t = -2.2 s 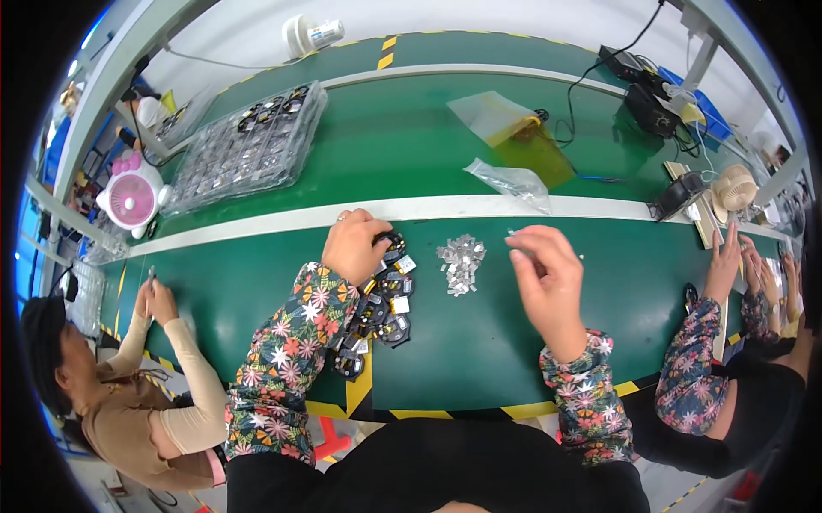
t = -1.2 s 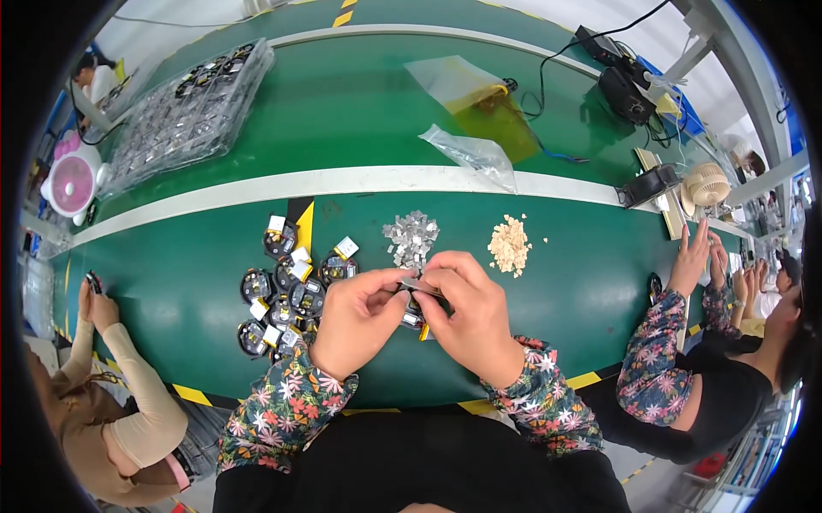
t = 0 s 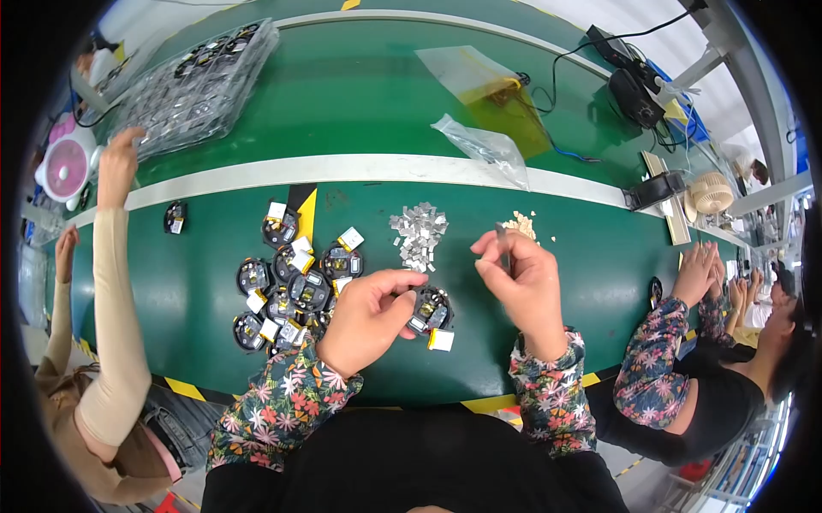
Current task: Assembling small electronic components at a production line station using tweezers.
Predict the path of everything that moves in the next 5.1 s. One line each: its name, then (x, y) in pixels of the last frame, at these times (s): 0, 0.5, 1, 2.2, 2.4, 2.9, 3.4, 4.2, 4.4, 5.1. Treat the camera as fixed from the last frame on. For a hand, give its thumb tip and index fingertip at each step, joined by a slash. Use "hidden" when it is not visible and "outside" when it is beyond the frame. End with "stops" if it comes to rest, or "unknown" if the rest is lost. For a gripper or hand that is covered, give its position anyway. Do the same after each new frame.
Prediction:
metal tweezers: (502, 246) (528, 232) (442, 261) (443, 293) (439, 295) (411, 309) (407, 311) (426, 285) stops
round black module with battery: (430, 310) (429, 332) (434, 347) (420, 310) (419, 311) (416, 302) (413, 300) (409, 286) stops
left hand: (420, 297)/(431, 281) (426, 326)/(435, 314) (430, 340)/(446, 330) (425, 301)/(425, 289) (424, 303)/(427, 289) (422, 311)/(425, 290) (423, 309)/(423, 286) (407, 280)/(410, 257) (407, 283)/(409, 263) (410, 289)/(408, 269)
right hand: (486, 266)/(493, 265) (526, 242)/(530, 239) (442, 274)/(447, 260) (439, 295)/(442, 290) (439, 296)/(443, 292) (441, 306)/(435, 299) (443, 305)/(433, 296) (446, 294)/(449, 303) (444, 293)/(448, 304) (436, 295)/(451, 309)

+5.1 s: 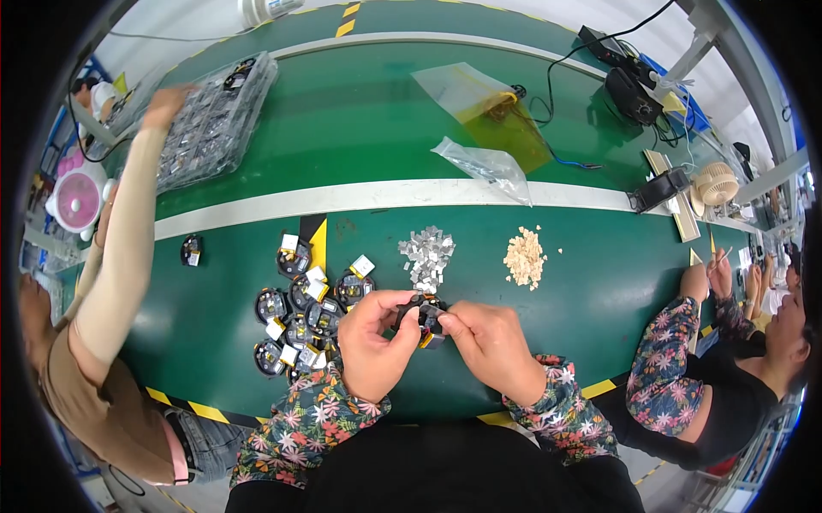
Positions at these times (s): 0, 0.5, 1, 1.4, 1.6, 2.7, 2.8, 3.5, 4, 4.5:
metal tweezers: (438, 313) (449, 297) (461, 285) (447, 307) (447, 307) (438, 311) (436, 311) (437, 296) (508, 257) (486, 309)
left hand: (421, 313)/(418, 294) (418, 304)/(415, 286) (425, 311)/(429, 292) (419, 305)/(421, 279) (423, 307)/(424, 280) (417, 313)/(420, 292) (417, 313)/(420, 292) (419, 300)/(421, 271) (411, 292)/(428, 278) (429, 308)/(430, 290)
right hand: (447, 318)/(462, 330) (455, 302)/(461, 317) (452, 306)/(469, 289) (461, 315)/(462, 316) (460, 313)/(463, 315) (451, 317)/(457, 320) (450, 317)/(456, 319) (453, 303)/(460, 307) (502, 278)/(486, 282) (476, 306)/(476, 295)

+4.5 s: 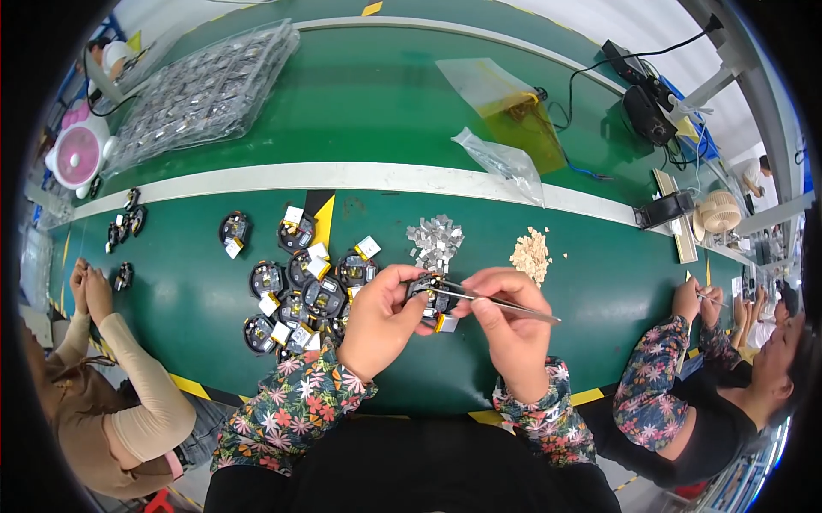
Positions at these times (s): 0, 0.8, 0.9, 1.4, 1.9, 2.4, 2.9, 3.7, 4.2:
metal tweezers: (495, 303) (491, 323) (490, 321) (481, 283) (478, 263) (518, 255) (509, 268) (494, 288) (498, 289)
round black module with battery: (430, 296) (431, 302) (430, 304) (445, 306) (484, 308) (506, 307) (527, 307) (449, 294) (447, 296)
left hand: (432, 297)/(435, 278) (430, 304)/(428, 288) (430, 303)/(428, 287) (427, 299)/(434, 273) (410, 283)/(414, 268) (428, 318)/(461, 300) (426, 282)/(428, 268) (441, 297)/(426, 299) (448, 296)/(428, 301)
right hand: (485, 299)/(485, 287) (462, 303)/(462, 299) (462, 299)/(462, 297) (476, 290)/(476, 278) (463, 282)/(460, 283) (505, 262)/(504, 254) (471, 284)/(486, 263) (466, 290)/(469, 282) (470, 289)/(471, 279)

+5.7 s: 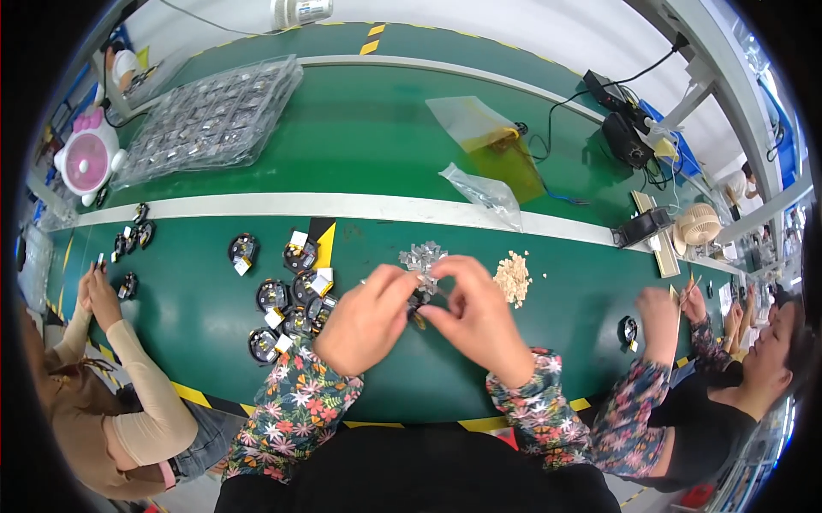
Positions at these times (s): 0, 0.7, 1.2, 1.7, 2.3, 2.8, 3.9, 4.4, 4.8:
metal tweezers: hidden (455, 298) (450, 317) (447, 313) (435, 307) (429, 303) (433, 279) (446, 283) (451, 279)
round black module with battery: (417, 303) (419, 310) (422, 317) (422, 321) (419, 322) (413, 321) (403, 318) (413, 318) (419, 323)
left hand: (401, 305)/(415, 277) (417, 309)/(421, 286) (419, 312)/(426, 295) (422, 317)/(429, 298) (423, 322)/(430, 301) (415, 313)/(426, 300) (406, 303)/(415, 290) (414, 311)/(420, 293) (418, 316)/(426, 301)
right hand: (443, 305)/(452, 278) (438, 308)/(451, 277) (444, 316)/(441, 304) (441, 308)/(440, 299) (437, 310)/(442, 304) (434, 309)/(438, 306) (437, 298)/(441, 287) (442, 290)/(448, 286) (444, 296)/(442, 291)

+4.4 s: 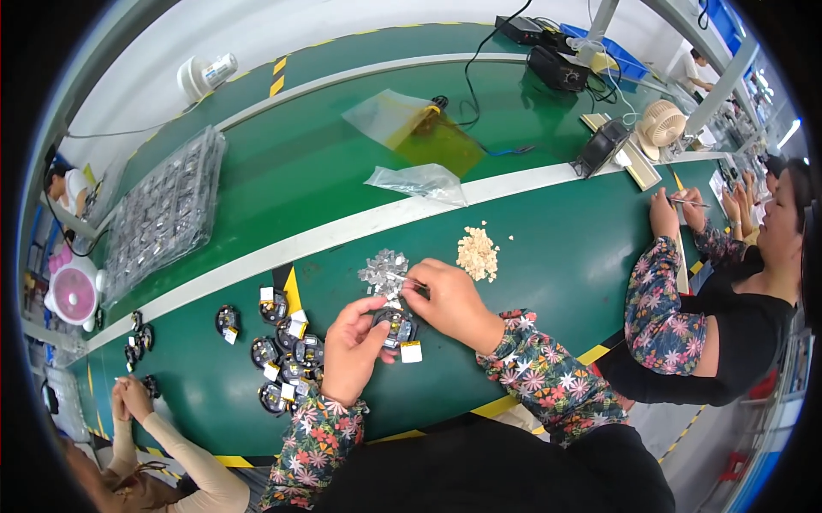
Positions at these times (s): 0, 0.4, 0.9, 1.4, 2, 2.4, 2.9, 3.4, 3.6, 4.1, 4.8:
metal tweezers: (414, 285) (415, 279) (420, 311) (394, 322) (377, 324) (376, 326) (384, 315) (406, 310) (405, 316) (406, 317) (400, 312)
round black module with battery: (394, 328) (400, 332) (400, 329) (397, 332) (380, 342) (377, 347) (378, 336) (386, 336) (387, 339) (389, 336) (387, 318)
left hand: (391, 323)/(391, 303) (396, 326)/(399, 309) (399, 323)/(398, 308) (399, 329)/(399, 313) (381, 330)/(384, 319) (379, 330)/(381, 321) (375, 330)/(373, 317) (389, 324)/(388, 309) (387, 329)/(386, 312) (388, 325)/(389, 311) (382, 318)/(381, 296)
right hand: (413, 292)/(417, 286) (415, 298)/(412, 294) (411, 313)/(412, 307) (411, 319)/(410, 315) (398, 330)/(399, 320) (401, 329)/(400, 324) (392, 328)/(398, 317) (400, 323)/(408, 313) (397, 324)/(404, 315) (401, 322)/(410, 315) (416, 314)/(422, 314)

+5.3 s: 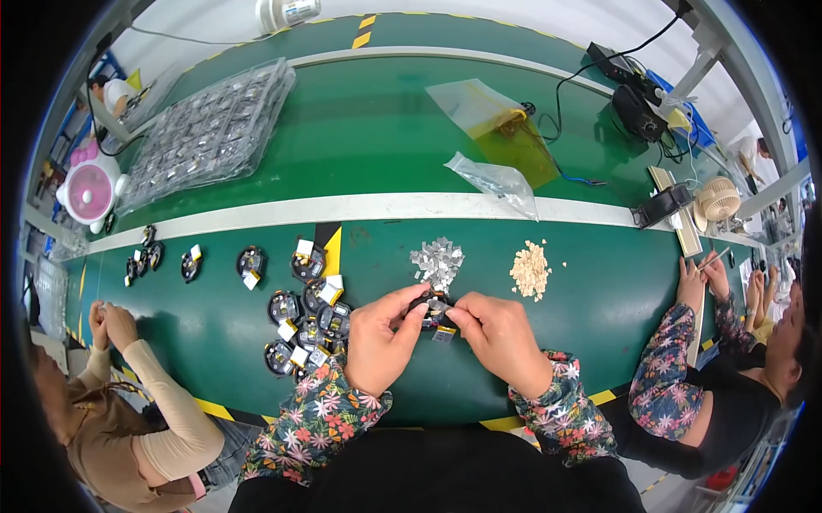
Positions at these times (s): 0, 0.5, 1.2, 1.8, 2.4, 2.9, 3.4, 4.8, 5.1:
metal tweezers: (443, 308) (437, 304) (479, 265) (484, 317) (485, 333) (490, 331) (463, 301) (472, 308) (476, 304)
left hand: (429, 309)/(431, 288) (420, 304)/(422, 287) (431, 304)/(440, 284) (441, 309)/(439, 295) (442, 314)/(440, 304) (434, 315)/(430, 302) (435, 307)/(422, 277) (429, 299)/(432, 297) (434, 307)/(432, 308)
right hand: (458, 313)/(466, 314) (448, 309)/(458, 314) (487, 284)/(479, 288) (478, 313)/(473, 300) (468, 323)/(463, 311) (464, 314)/(461, 308) (451, 302)/(455, 300) (454, 308)/(460, 281) (456, 306)/(454, 289)

